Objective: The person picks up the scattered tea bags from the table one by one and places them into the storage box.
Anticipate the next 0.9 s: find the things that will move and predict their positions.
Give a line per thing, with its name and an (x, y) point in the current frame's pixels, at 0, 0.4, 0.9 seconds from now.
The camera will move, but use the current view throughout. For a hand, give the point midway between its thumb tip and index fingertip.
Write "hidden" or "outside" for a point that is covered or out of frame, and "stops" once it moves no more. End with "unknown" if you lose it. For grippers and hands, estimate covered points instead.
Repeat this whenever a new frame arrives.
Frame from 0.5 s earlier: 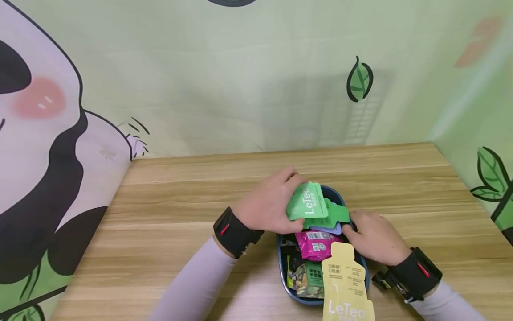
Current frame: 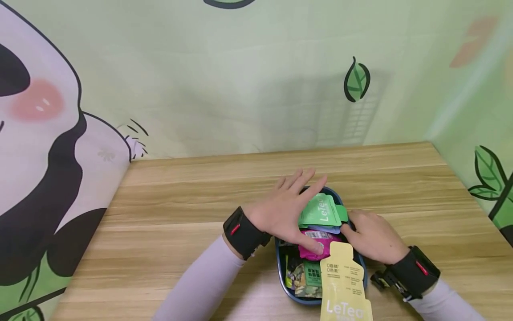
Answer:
left hand: (315, 207) (334, 270) unknown

